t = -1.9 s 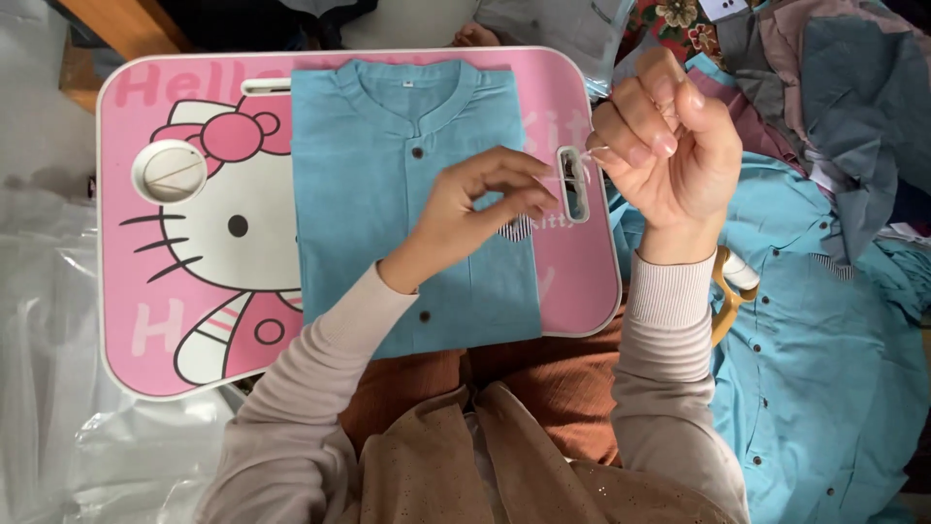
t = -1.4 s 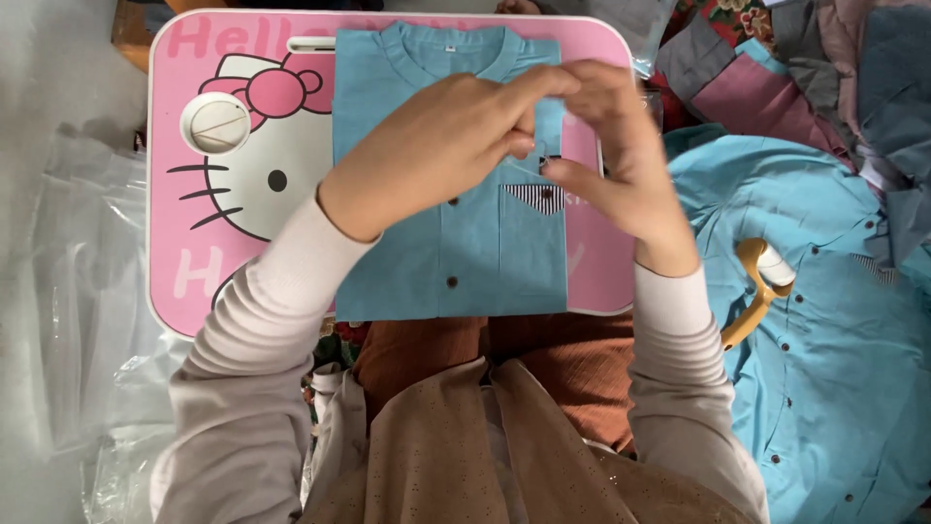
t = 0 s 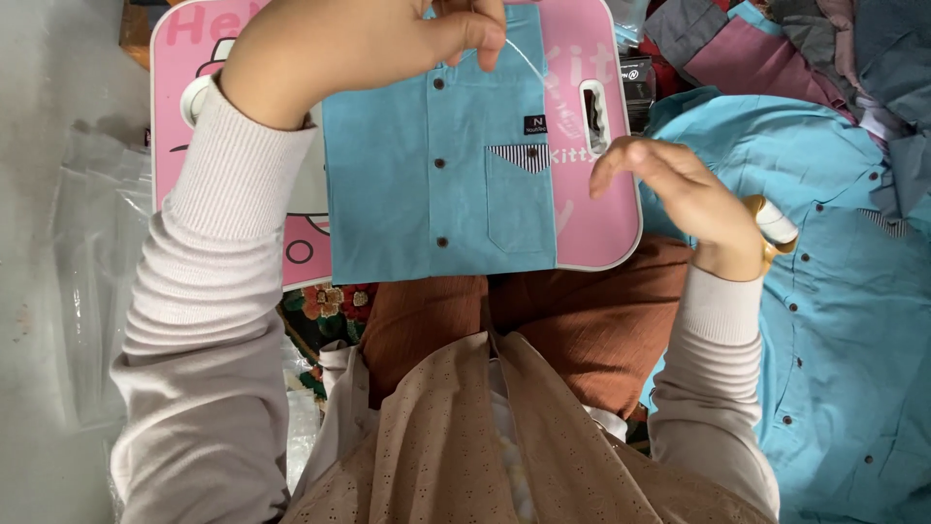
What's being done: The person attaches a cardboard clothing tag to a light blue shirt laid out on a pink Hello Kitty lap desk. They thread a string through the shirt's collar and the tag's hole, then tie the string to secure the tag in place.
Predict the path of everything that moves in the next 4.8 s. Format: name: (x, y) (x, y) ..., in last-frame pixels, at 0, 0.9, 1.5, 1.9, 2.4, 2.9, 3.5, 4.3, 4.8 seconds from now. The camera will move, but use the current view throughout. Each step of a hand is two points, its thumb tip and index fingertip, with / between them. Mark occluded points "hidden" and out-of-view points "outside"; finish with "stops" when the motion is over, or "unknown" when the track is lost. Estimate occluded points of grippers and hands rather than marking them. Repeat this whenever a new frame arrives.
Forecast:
folded light blue shirt: (439, 160) (439, 160) (439, 160) (439, 160) (439, 160) (439, 160) (450, 180) (465, 165) (468, 170)
white string: (535, 73) (515, 81) (496, 99) (505, 133) (532, 142) (532, 146) (513, 132) (481, 69) (481, 76)
thin wooden needle tool: (219, 112) (219, 112) (219, 112) (219, 112) (219, 112) (210, 100) outside hidden hidden
left hand: (473, 30)/(483, 64) (488, 89)/(508, 65) (477, 96)/(467, 102) (488, 122)/(472, 137) (470, 131)/(472, 125) (491, 136)/(480, 148) (473, 82)/(481, 98) (476, 56)/(473, 70) (476, 59)/(473, 67)
right hand: (630, 149)/(596, 191) (554, 71)/(532, 113) (529, 100)/(527, 132) (492, 115)/(531, 116) (270, 102)/(265, 108) (272, 95)/(228, 102) outside (494, 44)/(490, 71) (501, 66)/(497, 71)

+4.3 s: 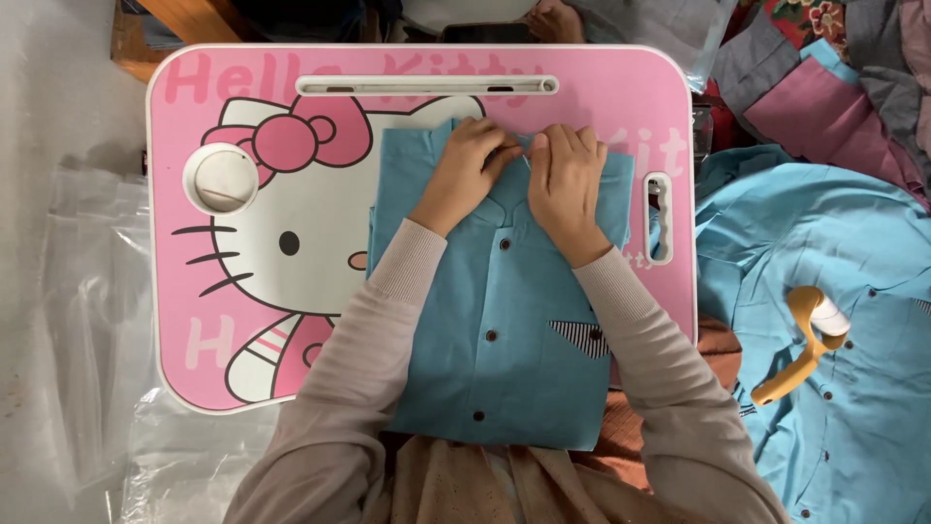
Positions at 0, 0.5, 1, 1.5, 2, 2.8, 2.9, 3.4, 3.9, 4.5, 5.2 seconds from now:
right hand: (545, 134)/(535, 158) (549, 150)/(543, 159) (545, 151)/(538, 159) (547, 147)/(537, 155) (541, 147)/(538, 151) (545, 145)/(540, 152) (543, 146)/(539, 153) (540, 152)/(534, 158) stops

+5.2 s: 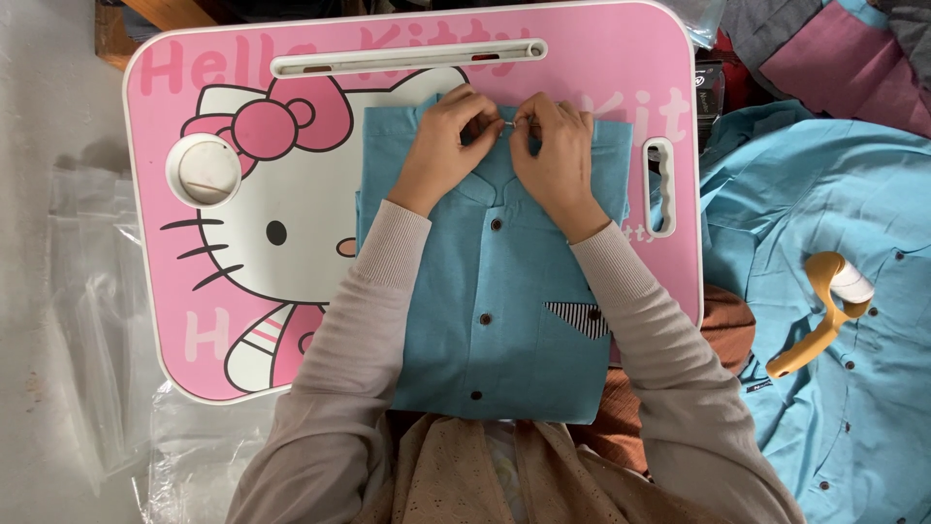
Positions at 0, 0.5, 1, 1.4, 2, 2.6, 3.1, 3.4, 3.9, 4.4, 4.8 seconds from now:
right hand: (524, 123)/(521, 126) (526, 130)/(518, 132) (517, 128)/(515, 129) (514, 119)/(509, 119) (533, 121)/(510, 121) (513, 114)/(509, 105) (514, 115)/(507, 114) (517, 116)/(513, 116) (521, 125)/(519, 128) stops

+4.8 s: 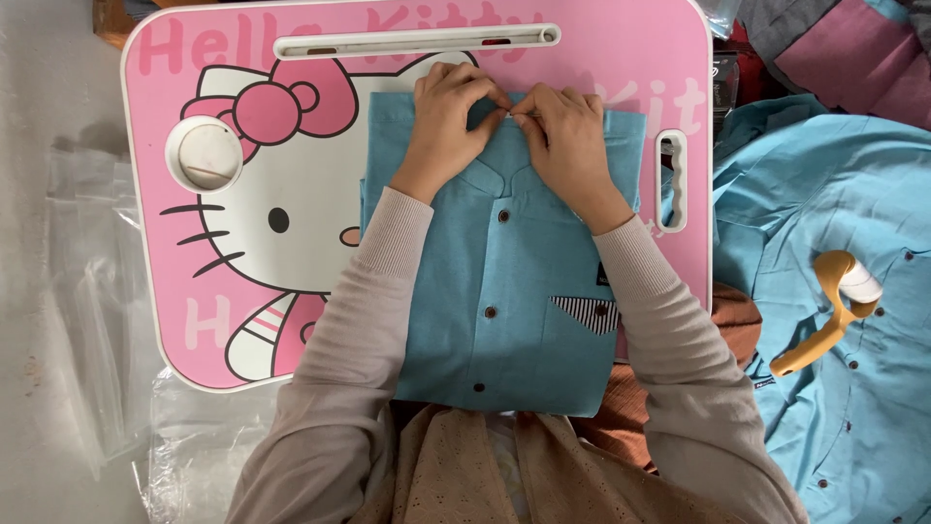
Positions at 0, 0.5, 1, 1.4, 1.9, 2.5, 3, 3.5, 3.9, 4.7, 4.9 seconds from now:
thin wooden needle tool: hidden hidden (529, 114) (527, 113) (527, 115) (528, 114) hidden hidden hidden (507, 115) (507, 113)

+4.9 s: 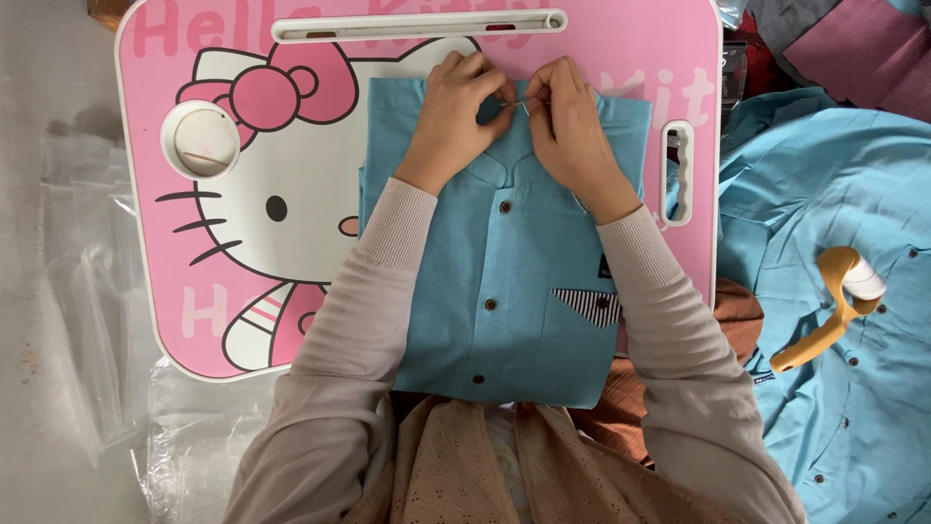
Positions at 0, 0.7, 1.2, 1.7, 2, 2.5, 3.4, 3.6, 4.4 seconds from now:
folded light blue shirt: (499, 247) (500, 247) (499, 246) (500, 246) (499, 246) (498, 246) (506, 253) (519, 253) (506, 253)
white string: (524, 108) (521, 108) (518, 109) (518, 107) (513, 107) (515, 104) (526, 114) (559, 136) (561, 154)
thin wooden needle tool: (512, 102) (512, 102) (519, 102) (527, 102) hidden hidden hidden (306, 129) (198, 150)
left hand: (510, 106)/(509, 100) (509, 104)/(508, 103) (500, 110)/(503, 96) (496, 105)/(497, 105) (486, 114)/(502, 90) (494, 98)/(494, 98) (501, 94)/(512, 97) (512, 83)/(516, 90) (501, 99)/(513, 100)
right hand: (540, 103)/(532, 98) (537, 101)/(529, 99) (535, 100)/(528, 101) (546, 106)/(536, 98) (546, 107)/(537, 99) (547, 105)/(537, 95) (539, 70)/(528, 74) (305, 123)/(308, 131) (599, 105)/(575, 100)

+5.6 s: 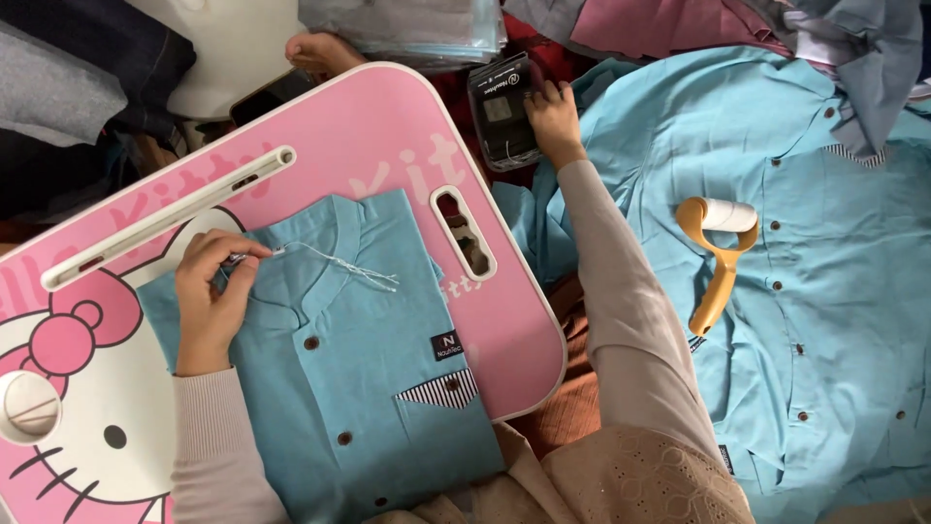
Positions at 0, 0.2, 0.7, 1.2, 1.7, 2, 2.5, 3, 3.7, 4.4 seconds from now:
folded light blue shirt: (327, 364) (327, 369) (337, 382) (331, 381) (330, 385) (331, 381) (329, 383) (325, 387) (328, 384) (360, 359)
white string: (335, 261) (335, 260) (341, 263) (360, 272) (339, 266) (327, 262) hidden hidden hidden (353, 251)
cardboard clothing tag: (505, 105) (506, 103) (510, 70) (314, 264) (295, 270) (273, 277) (290, 281) (286, 282) (288, 279) (317, 263)
left hand: (252, 258)/(270, 257) (254, 257)/(270, 256) (265, 263)/(270, 258) (257, 252)/(260, 250) (248, 247)/(250, 247) (247, 246)/(244, 241) (239, 250)/(251, 249) (233, 253)/(246, 244) (255, 262)/(239, 242) (289, 242)/(272, 227)
right hand: (533, 109)/(527, 98) (537, 104)/(535, 108) (548, 32)/outside (267, 227)/(254, 226) (282, 239)/(244, 230) (260, 250)/(238, 230) (272, 259)/(252, 247) (270, 263)/(254, 247) (273, 260)/(254, 243) (59, 395)/(53, 398)

